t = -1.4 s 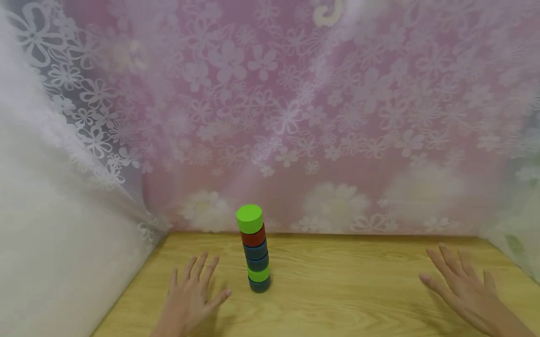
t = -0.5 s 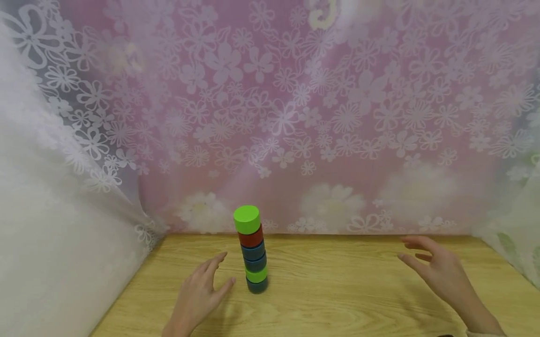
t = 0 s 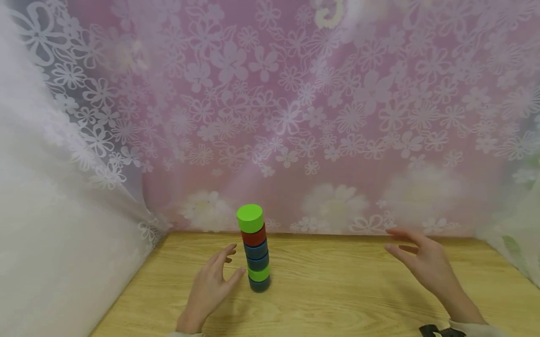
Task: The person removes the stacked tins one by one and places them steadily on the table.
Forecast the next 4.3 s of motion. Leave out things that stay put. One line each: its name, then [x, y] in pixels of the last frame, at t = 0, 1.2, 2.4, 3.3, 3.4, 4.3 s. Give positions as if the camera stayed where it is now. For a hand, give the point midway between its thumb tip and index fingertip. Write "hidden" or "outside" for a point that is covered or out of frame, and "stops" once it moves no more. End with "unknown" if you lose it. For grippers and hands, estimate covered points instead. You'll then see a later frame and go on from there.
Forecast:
left hand: [246, 255] [254, 241] [259, 233] stops
right hand: [390, 237] [347, 223] [298, 219] [270, 215] [267, 215] [254, 217]

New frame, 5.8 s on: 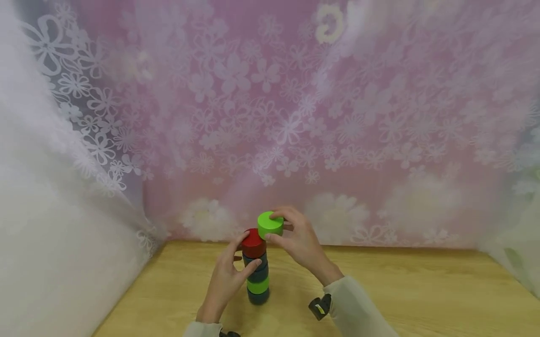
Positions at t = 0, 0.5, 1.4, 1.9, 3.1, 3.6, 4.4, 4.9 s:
green round tin: [270, 225] [289, 228] [305, 242] [311, 250] [312, 275] [314, 278] stops
right hand: [272, 225] [290, 231] [305, 245] [311, 253] [315, 281] [317, 286] [307, 251] [296, 240]

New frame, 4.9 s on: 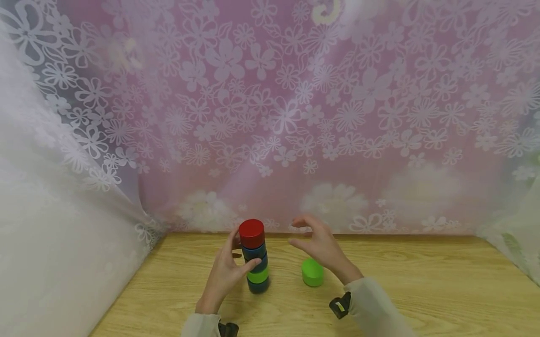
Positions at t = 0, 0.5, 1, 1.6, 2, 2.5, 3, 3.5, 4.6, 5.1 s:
red round tin: [251, 233] [251, 233] [251, 233] [251, 232] [253, 232] [260, 229] [269, 228] [280, 229] [299, 240] [307, 243]
right hand: [294, 232] [280, 228] [267, 229] [255, 233] [254, 234] [261, 231] [271, 229] [282, 232] [301, 242] [308, 247]

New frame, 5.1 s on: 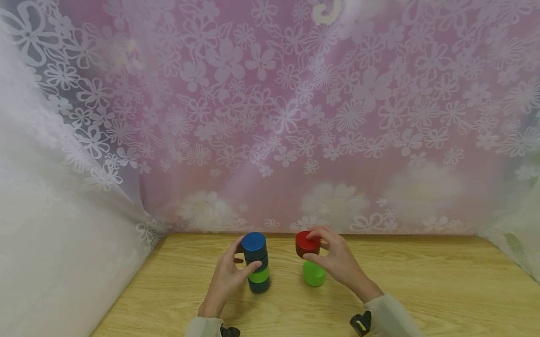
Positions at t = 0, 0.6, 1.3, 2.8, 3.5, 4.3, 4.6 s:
red round tin: [308, 243] [315, 247] [322, 251] [334, 261] [337, 266] [335, 272] [334, 272]
right hand: [308, 247] [317, 251] [324, 255] [338, 265] [341, 271] [340, 276] [339, 276]

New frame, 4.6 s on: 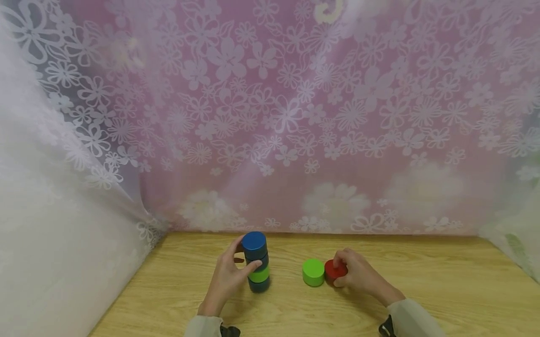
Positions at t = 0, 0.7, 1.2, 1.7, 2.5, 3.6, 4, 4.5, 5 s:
blue round tin: [255, 245] [255, 245] [255, 245] [255, 245] [255, 245] [255, 245] [259, 243] [270, 239] [282, 238]
left hand: [261, 246] [258, 246] [256, 251] [257, 257] [262, 257] stops
right hand: [339, 276] [333, 255] [321, 246] [301, 239] [269, 237] [257, 246] [262, 244] [273, 241] [286, 241]

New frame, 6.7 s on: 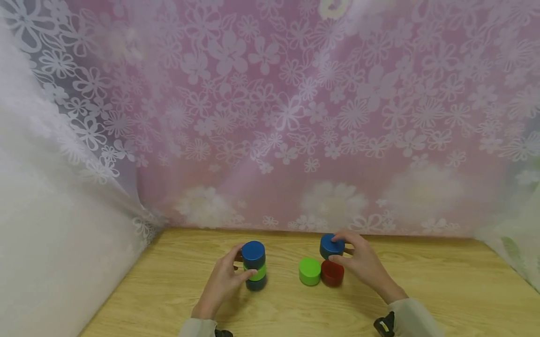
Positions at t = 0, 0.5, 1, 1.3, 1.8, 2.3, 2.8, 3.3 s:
blue round tin: [332, 246] [344, 249] [355, 256] [356, 262] [356, 273] [356, 274] stops
right hand: [334, 247] [345, 251] [358, 258] [359, 265] [361, 276] [360, 279] [350, 254] [332, 242]

